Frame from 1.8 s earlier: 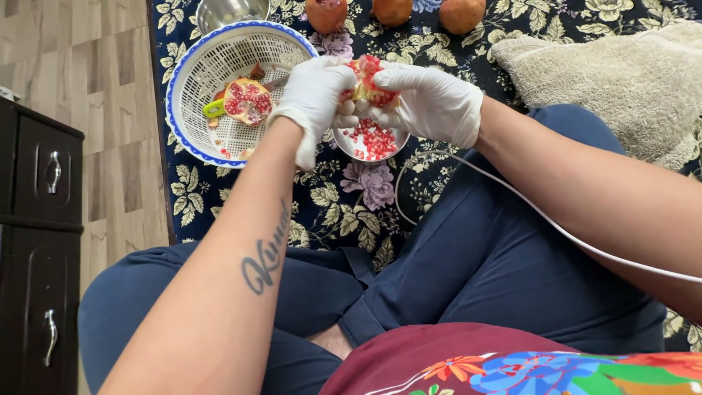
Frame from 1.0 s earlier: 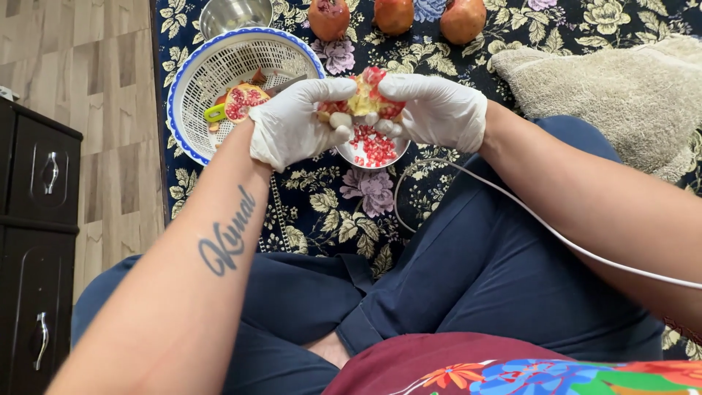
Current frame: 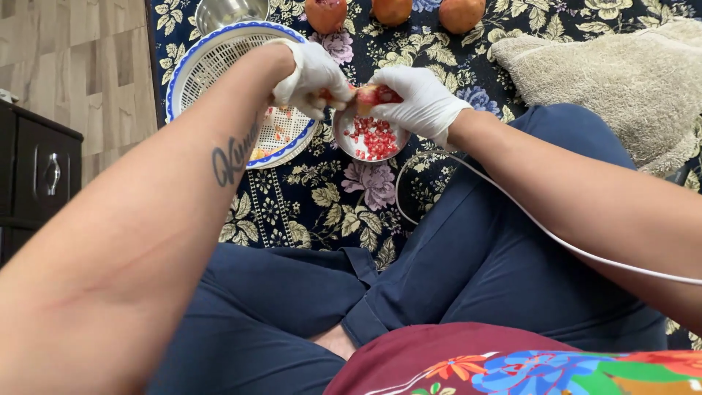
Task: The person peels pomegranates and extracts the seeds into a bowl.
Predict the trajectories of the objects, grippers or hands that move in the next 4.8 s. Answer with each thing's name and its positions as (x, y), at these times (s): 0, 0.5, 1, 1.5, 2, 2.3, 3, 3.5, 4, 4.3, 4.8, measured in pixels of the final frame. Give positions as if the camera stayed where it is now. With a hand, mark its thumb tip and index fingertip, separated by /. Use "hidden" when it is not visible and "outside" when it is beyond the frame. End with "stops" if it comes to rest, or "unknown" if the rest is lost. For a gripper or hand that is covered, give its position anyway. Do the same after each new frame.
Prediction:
pomegranate chunk with red seeds: (375, 97) (383, 83) (385, 83) (384, 92) (379, 94) (381, 100) (378, 105) (355, 102) (357, 93) (360, 94) (351, 102)
orange-red pomegranate rind piece: (328, 95) (301, 113) (275, 130) stops
left hand: (343, 99)/(336, 104) (303, 93)/(300, 85) (379, 67)/(375, 67) (376, 82)/(373, 76) (368, 86)/(370, 79) (366, 77)/(366, 82) (361, 91)/(363, 94) (351, 95)/(344, 101) (349, 82)/(351, 85) (342, 87)/(347, 94) (334, 95)/(337, 95)
right hand: (369, 114)/(365, 98) (394, 73)/(375, 76) (392, 75)/(380, 83) (386, 84)/(377, 93) (384, 88)/(377, 96) (383, 96)/(374, 93) (383, 94)/(368, 99) (368, 112)/(341, 90) (358, 113)/(345, 83) (366, 89)/(345, 78) (361, 82)/(362, 94)

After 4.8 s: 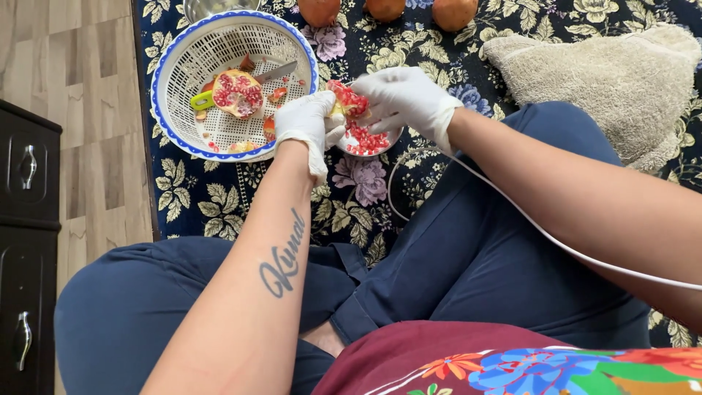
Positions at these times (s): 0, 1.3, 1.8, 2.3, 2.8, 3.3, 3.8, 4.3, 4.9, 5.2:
pomegranate chunk with red seeds: (348, 101) (350, 92) (366, 97) (375, 99) (378, 93) (384, 110) (380, 104) (380, 106) (373, 93) (373, 100)
left hand: (330, 94)/(333, 94) (333, 84)/(346, 88) (359, 84)/(347, 83) (357, 90)/(355, 79) (351, 75)/(351, 59) (376, 101)/(368, 96) (356, 107)/(355, 78) (365, 96)/(364, 95) (351, 88)/(343, 67) (357, 88)/(354, 85)
right hand: (358, 82)/(358, 94) (366, 90)/(352, 94) (357, 99)/(358, 88) (373, 83)/(373, 91) (380, 75)/(373, 75) (377, 95)/(372, 92) (377, 87)/(372, 87) (374, 91)/(370, 87) (376, 75)/(371, 72) (369, 84)/(368, 79)

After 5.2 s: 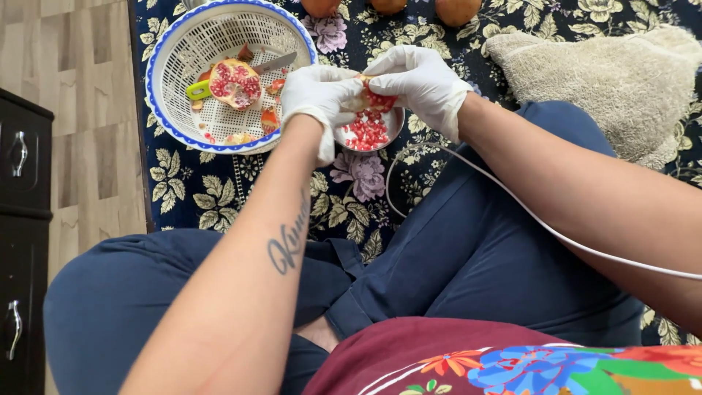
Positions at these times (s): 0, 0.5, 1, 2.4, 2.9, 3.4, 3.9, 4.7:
pomegranate chunk with red seeds: (375, 94) (380, 85) (378, 95) (384, 89) stops
left hand: (360, 82)/(357, 79) (346, 81)/(353, 71) (369, 80)/(366, 74) (364, 69)/(360, 73) (364, 90)/(363, 71) (318, 86)/(319, 74) (349, 82)/(349, 68) (349, 132)/(348, 127)
right hand: (372, 79)/(371, 73) (380, 69)/(375, 63) (377, 78)/(373, 72) (383, 66)/(371, 65) (387, 60)/(376, 58) (387, 64)/(376, 60) (385, 63)/(378, 62) (386, 64)/(383, 59)

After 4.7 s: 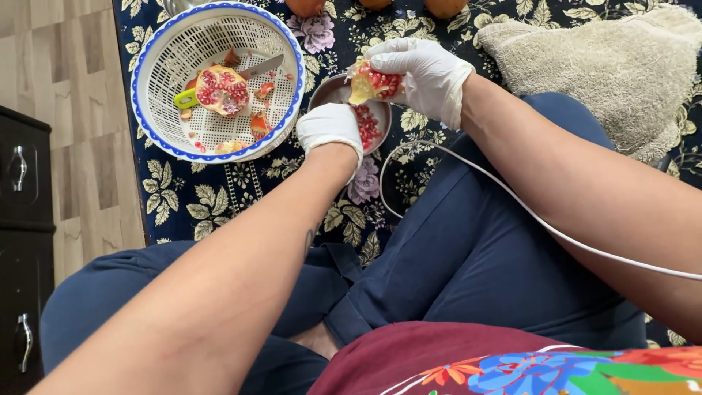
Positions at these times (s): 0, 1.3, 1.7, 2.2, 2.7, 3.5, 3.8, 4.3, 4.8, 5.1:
pomegranate chunk with red seeds: (374, 83) (376, 60) (374, 66) (367, 87) (365, 94) stops
left hand: (342, 130)/(340, 125) (318, 56)/(330, 59) (274, 61)/(287, 60) (351, 76)/(346, 69) (346, 78)/(340, 72) (346, 86)/(346, 98) (350, 89)/(352, 92) (348, 88)/(348, 94) (339, 92)/(336, 96) (353, 86)/(353, 94)
right hand: (374, 58)/(370, 54) (382, 35)/(372, 27) (379, 41)/(367, 35) (368, 63)/(359, 58) (360, 70)/(356, 73) (351, 87)/(347, 83) (353, 80)/(349, 74) (355, 77)/(350, 70) (353, 87)/(350, 83) (356, 77)/(352, 72)

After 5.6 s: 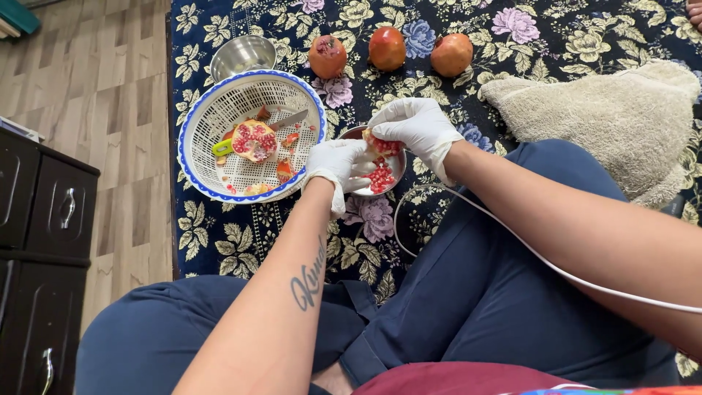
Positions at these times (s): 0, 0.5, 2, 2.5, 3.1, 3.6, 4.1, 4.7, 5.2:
pomegranate chunk with red seeds: (381, 143) (383, 138) (364, 125) (367, 144) (374, 166) (379, 167) (375, 151) (371, 135) (365, 137)
pale yellow pomegranate peel piece: hidden hidden (344, 126) (348, 151) (354, 162) (359, 163) (350, 152) (326, 152) (302, 151)
left hand: (365, 144)/(367, 146) (368, 145)/(371, 141) (334, 131)/(349, 130) (357, 138)/(354, 140) (358, 156)/(358, 154) (361, 158)/(360, 154) (345, 153)/(350, 140) (292, 144)/(288, 143) (367, 142)/(357, 139)
right hand: (375, 130)/(372, 124) (377, 124)/(373, 122) (382, 118)/(364, 129) (373, 140)/(363, 137) (365, 160)/(361, 154) (364, 153)/(360, 148) (368, 161)/(366, 159) (368, 145)/(360, 132) (368, 149)/(352, 127)

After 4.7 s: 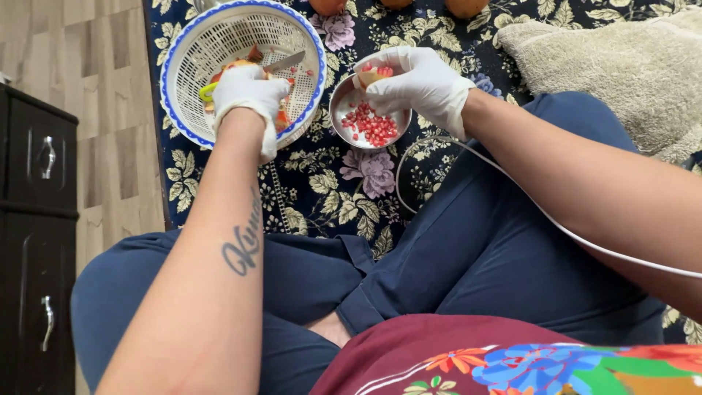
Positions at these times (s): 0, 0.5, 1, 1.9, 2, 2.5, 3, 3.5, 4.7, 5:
pomegranate chunk with red seeds: (374, 77) (368, 78) (368, 78) (364, 92) (361, 91) (364, 88) (360, 81) (361, 87) (357, 91) (360, 94)
pale yellow pomegranate peel piece: (324, 95) (299, 94) stops
left hand: (286, 85)/(282, 85) (369, 86)/(359, 82) (363, 90)/(361, 81) (381, 101)/(368, 84) (377, 104)/(360, 83) (379, 92)/(364, 83) (368, 82)/(353, 69) (370, 91)/(357, 78) (367, 99)/(353, 77) (372, 99)/(356, 81)
right hand: (371, 88)/(362, 74) (371, 91)/(354, 66) (371, 92)/(358, 67) (376, 87)/(365, 80) (369, 86)/(365, 78) (378, 83)/(368, 80) (370, 79)/(370, 85) (370, 83)/(372, 91) (382, 79)/(369, 74) (372, 83)/(371, 87)

